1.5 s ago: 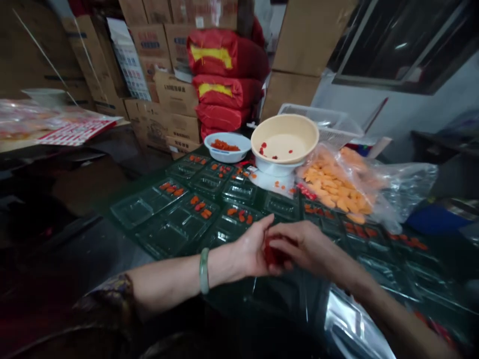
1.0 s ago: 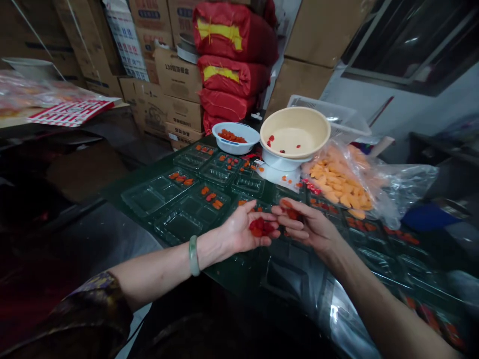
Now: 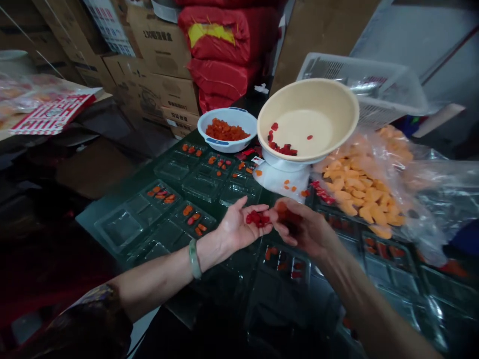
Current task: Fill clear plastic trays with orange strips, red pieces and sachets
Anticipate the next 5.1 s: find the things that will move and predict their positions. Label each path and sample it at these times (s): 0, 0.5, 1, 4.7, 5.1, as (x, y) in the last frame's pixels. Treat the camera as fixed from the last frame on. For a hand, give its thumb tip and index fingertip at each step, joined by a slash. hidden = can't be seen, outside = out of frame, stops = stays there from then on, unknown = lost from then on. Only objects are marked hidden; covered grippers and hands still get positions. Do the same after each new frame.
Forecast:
handful of red pieces: (257, 218) (237, 203) hidden hidden hidden
few orange and dark pieces: (288, 217) (279, 177) (271, 167) hidden hidden
left hand: (248, 199)/(266, 206) (236, 188)/(247, 191) (277, 174)/(277, 167) unknown
right hand: (283, 205)/(277, 211) (289, 162)/(276, 158) (278, 159)/(275, 155) (333, 146)/(325, 148) (373, 242)/(360, 245)

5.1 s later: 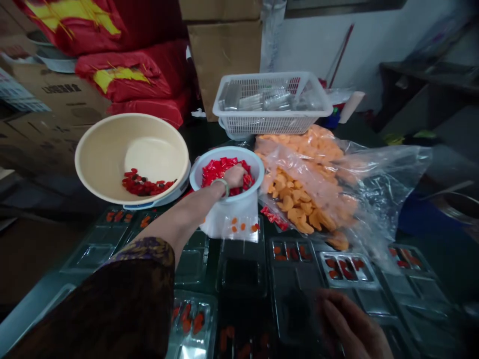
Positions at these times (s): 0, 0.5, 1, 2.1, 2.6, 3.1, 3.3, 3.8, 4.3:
bunch of red sachets: (241, 182) (221, 156) outside hidden outside outside outside outside outside
red sachet: hidden hidden hidden hidden outside (445, 294) (441, 292) (452, 311) (452, 311)
left hand: (243, 181)/(246, 178) (234, 166)/(232, 160) outside unknown
right hand: (319, 302)/(314, 298) (313, 306)/(306, 294) outside (407, 303)/(390, 294) outside (470, 299)/(452, 293) (463, 296)/(440, 280) outside outside

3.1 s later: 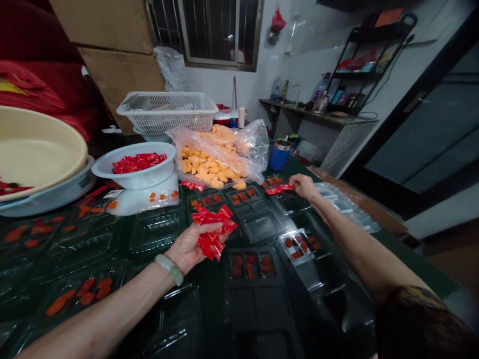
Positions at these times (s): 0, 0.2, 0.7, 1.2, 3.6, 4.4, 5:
bunch of red sachets: (213, 230) (216, 230) (214, 240) (206, 238) (95, 307) (84, 314) (15, 356)
red sachet: hidden hidden hidden hidden (218, 203) (238, 213) (238, 213)
red sachet: hidden hidden hidden hidden hidden (255, 212) (240, 221)
left hand: (222, 226)/(224, 222) (224, 226)/(224, 221) (227, 240)/(220, 231) (214, 229)/(215, 227) (111, 279)/(107, 276) (102, 286)/(99, 285) (35, 316)/(30, 319)
right hand: (295, 185)/(290, 186) (293, 185)/(286, 184) (233, 213)/(237, 221) (215, 219)/(227, 226) (225, 196)/(230, 199) (263, 205)/(269, 209) (231, 214)/(232, 213)

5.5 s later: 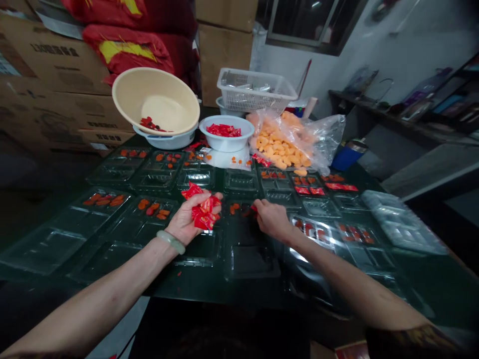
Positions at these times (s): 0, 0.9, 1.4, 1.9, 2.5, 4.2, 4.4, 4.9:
bunch of red sachets: (202, 207) (228, 209) (246, 222) (244, 212) (239, 214) hidden (204, 198) (211, 217)
red sachet: (255, 208) hidden hidden (270, 183) stops
red sachet: hidden hidden (248, 205) (269, 194) (284, 185) stops
red sachet: hidden hidden hidden hidden hidden (214, 195) (244, 169) hidden
left hand: (210, 197)/(207, 197) (238, 199)/(233, 197) (262, 218)/(256, 212) (252, 205)/(249, 201) (250, 203)/(244, 202) unknown
right hand: (260, 213)/(257, 209) (249, 182)/(249, 182) (243, 197)/(250, 204) unknown

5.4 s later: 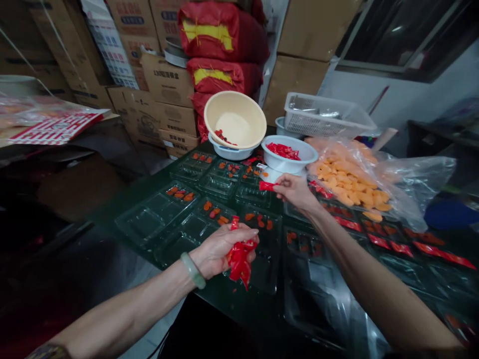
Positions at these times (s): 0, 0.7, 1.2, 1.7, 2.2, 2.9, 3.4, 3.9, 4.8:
bunch of red sachets: (240, 255) (204, 235) (202, 231) (205, 220) (219, 227) (221, 229) (213, 215) (213, 233) (200, 249)
red sachet: (267, 186) (249, 178) stops
red sachet: hidden hidden hidden hidden (225, 214) (266, 179) (264, 181) stops
red sachet: hidden hidden hidden hidden hidden hidden hidden (228, 230) (250, 229)
left hand: (260, 231)/(250, 234) (216, 212)/(211, 220) (215, 208)/(210, 214) (212, 200)/(213, 208) (225, 202)/(229, 208) (225, 204)/(229, 209) (210, 193)/(215, 197) (213, 210)/(219, 219) (207, 231)/(205, 234)
right hand: (273, 187)/(275, 187) (258, 180)/(253, 182) (244, 175)/(244, 175) (242, 136)/(239, 150) (227, 213)/(233, 219) (270, 180)/(271, 180) (239, 189)/(244, 192) (233, 235)/(235, 242) (258, 234)/(255, 237)

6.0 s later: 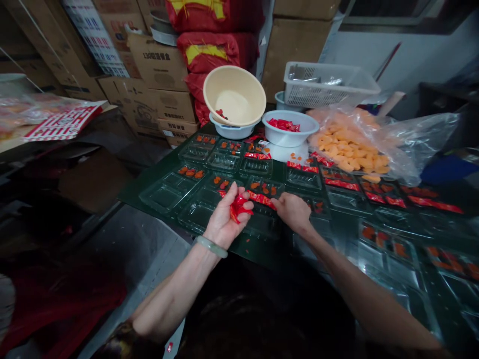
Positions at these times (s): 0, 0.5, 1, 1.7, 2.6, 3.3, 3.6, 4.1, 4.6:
bunch of red sachets: (239, 207) (261, 214) (287, 229) (271, 224) (281, 231) (326, 256) (333, 271) (321, 240) (364, 261)
red sachet: hidden hidden (301, 230) (298, 217) (303, 215) stops
red sachet: hidden hidden hidden hidden hidden (351, 257) (404, 260) (410, 261) (417, 262)
left hand: (235, 185)/(242, 192) (258, 193)/(268, 200) (290, 208)/(299, 220) (275, 206)/(283, 213) (295, 217)/(297, 219) (346, 278)/(340, 275) (365, 263)/(346, 266) (331, 226)/(336, 232) (377, 236)/(369, 251)
right hand: (275, 200)/(280, 208) (285, 225)/(275, 211) (302, 236)/(296, 227) (305, 214)/(308, 219) (340, 226)/(339, 231) (334, 255)/(332, 265) (405, 265)/(402, 279) (381, 244)/(378, 246) (376, 270)/(361, 269)

